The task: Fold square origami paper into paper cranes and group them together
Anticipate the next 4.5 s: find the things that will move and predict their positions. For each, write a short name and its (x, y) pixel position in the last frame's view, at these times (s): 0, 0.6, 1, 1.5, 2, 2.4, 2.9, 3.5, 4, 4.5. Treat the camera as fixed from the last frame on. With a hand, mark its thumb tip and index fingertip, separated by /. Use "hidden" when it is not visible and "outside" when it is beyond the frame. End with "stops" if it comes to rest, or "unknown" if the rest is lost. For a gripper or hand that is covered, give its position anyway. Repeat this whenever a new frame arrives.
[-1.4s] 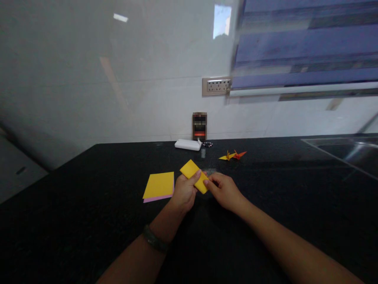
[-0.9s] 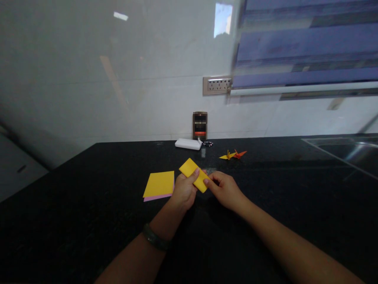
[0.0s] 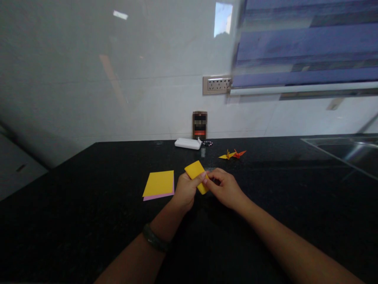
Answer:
folded yellow origami paper: (197, 175) (201, 176) (202, 178) (205, 176) (205, 177) (204, 180) (209, 180) (222, 175) (206, 174) (201, 176)
left hand: (206, 173)/(206, 171) (205, 172)/(205, 171) (207, 174)/(207, 172) (202, 169)/(198, 172) (201, 168)/(199, 169) (193, 163)/(196, 169) (207, 174)/(207, 178) (218, 183)/(217, 188) (197, 165)/(208, 176) (200, 169)/(202, 171)
right hand: (205, 179)/(203, 183) (208, 177)/(206, 182) (207, 176)/(206, 182) (209, 175)/(207, 180) (210, 175)/(208, 180) (208, 176)/(209, 183) (208, 175)/(209, 176) (222, 162)/(224, 163) (211, 179)/(205, 179) (205, 189)/(200, 189)

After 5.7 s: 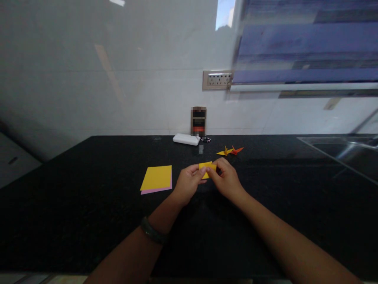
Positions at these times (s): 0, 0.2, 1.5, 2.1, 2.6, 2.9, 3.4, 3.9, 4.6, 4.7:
folded yellow origami paper: (207, 170) (207, 170) (206, 171) (209, 178) (214, 170) (214, 170) (213, 170) (210, 172) (212, 172) (213, 172)
left hand: (207, 168)/(209, 167) (208, 169)/(210, 167) (206, 168)/(208, 168) (208, 172)/(209, 180) (212, 177)/(209, 172) (213, 177)/(209, 171) (212, 178)/(209, 173) (214, 175)/(211, 172) (212, 174)/(211, 180) (209, 171)/(212, 177)
right hand: (209, 168)/(211, 172) (209, 168)/(211, 172) (207, 165)/(212, 170) (208, 168)/(208, 171) (215, 160)/(215, 165) (215, 160)/(216, 165) (214, 160)/(216, 165) (212, 163)/(213, 168) stops

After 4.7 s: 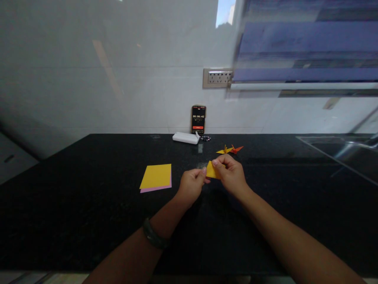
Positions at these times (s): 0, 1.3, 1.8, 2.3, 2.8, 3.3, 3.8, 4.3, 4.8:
folded yellow origami paper: (213, 170) (198, 165) (205, 169) (206, 167) (206, 169) (210, 179) (202, 172) (201, 170) (202, 175)
left hand: (209, 169)/(212, 175) (191, 160)/(193, 164) (201, 164)/(201, 167) (201, 166)/(201, 172) (201, 167)/(200, 172) (206, 173)/(206, 179) (199, 164)/(198, 168) (198, 162)/(199, 165) (200, 164)/(202, 169)
right hand: (213, 162)/(215, 168) (204, 172)/(209, 176) (201, 176)/(202, 178) (202, 174)/(204, 177) (208, 165)/(208, 162) (206, 167)/(208, 172) (205, 168)/(210, 172) (209, 163)/(209, 171) (206, 169)/(205, 173)

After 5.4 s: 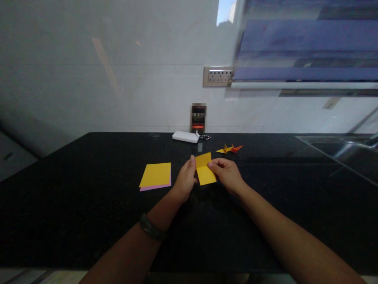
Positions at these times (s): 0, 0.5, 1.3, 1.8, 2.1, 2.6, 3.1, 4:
folded yellow origami paper: (205, 169) (204, 169) (201, 171) (204, 170) (204, 172) (202, 174) (197, 174) (198, 174)
left hand: (194, 157)/(203, 162) (207, 168)/(207, 165) (205, 169)/(202, 166) (199, 162)/(197, 158) (204, 168)/(203, 166) (203, 167)/(203, 167) (199, 165)/(199, 165) (202, 166)/(198, 166)
right hand: (207, 164)/(207, 165) (208, 165)/(208, 164) (207, 164)/(208, 161) (210, 166)/(209, 164) (209, 166)/(208, 165) (209, 166)/(205, 162) (209, 175)/(198, 170) (208, 173)/(200, 172)

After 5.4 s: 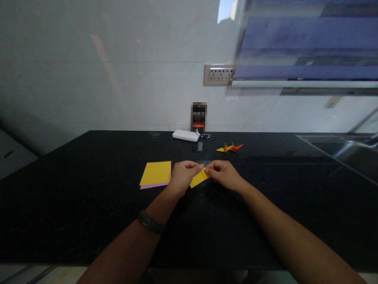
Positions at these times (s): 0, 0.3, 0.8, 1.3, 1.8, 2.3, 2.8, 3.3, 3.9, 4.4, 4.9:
folded yellow origami paper: (200, 176) (200, 177) (200, 178) (200, 178) (201, 178) (199, 172) (205, 161) (203, 163) (204, 171) (199, 173) (197, 173)
left hand: (205, 166)/(201, 167) (205, 167)/(202, 169) (205, 168)/(202, 171) (204, 168)/(202, 172) (205, 168)/(202, 172) (200, 163)/(197, 166) (195, 156)/(195, 158) (202, 164)/(202, 167) (203, 165)/(206, 166) (200, 165)/(201, 167) (197, 164)/(199, 165)
right hand: (205, 170)/(207, 174) (205, 171)/(206, 174) (205, 172)/(206, 175) (205, 173)/(207, 176) (206, 172)/(207, 175) (214, 167)/(213, 171) (213, 161)/(211, 163) (213, 162)/(212, 153) (209, 165)/(208, 165) (212, 171)/(201, 168) (211, 174)/(200, 172)

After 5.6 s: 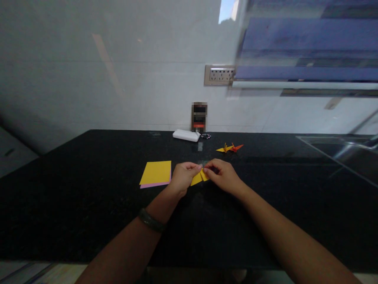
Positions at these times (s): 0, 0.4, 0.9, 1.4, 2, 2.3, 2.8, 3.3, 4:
folded yellow origami paper: (200, 176) (201, 177) (202, 177) (198, 171) (196, 169) (202, 166) (202, 165) (201, 165) (210, 171)
left hand: (205, 166)/(202, 169) (206, 167)/(204, 169) (205, 167)/(203, 170) (199, 161)/(197, 165) (194, 159)/(193, 164) (198, 160)/(197, 167) (199, 162)/(199, 167) (198, 162)/(198, 166) (205, 165)/(205, 176)
right hand: (206, 169)/(205, 171) (205, 169)/(205, 173) (208, 171)/(206, 174) (214, 169)/(213, 173) (213, 170)/(213, 174) (203, 168)/(207, 174) (208, 162)/(206, 169) (205, 167)/(203, 169) (213, 170)/(208, 169)

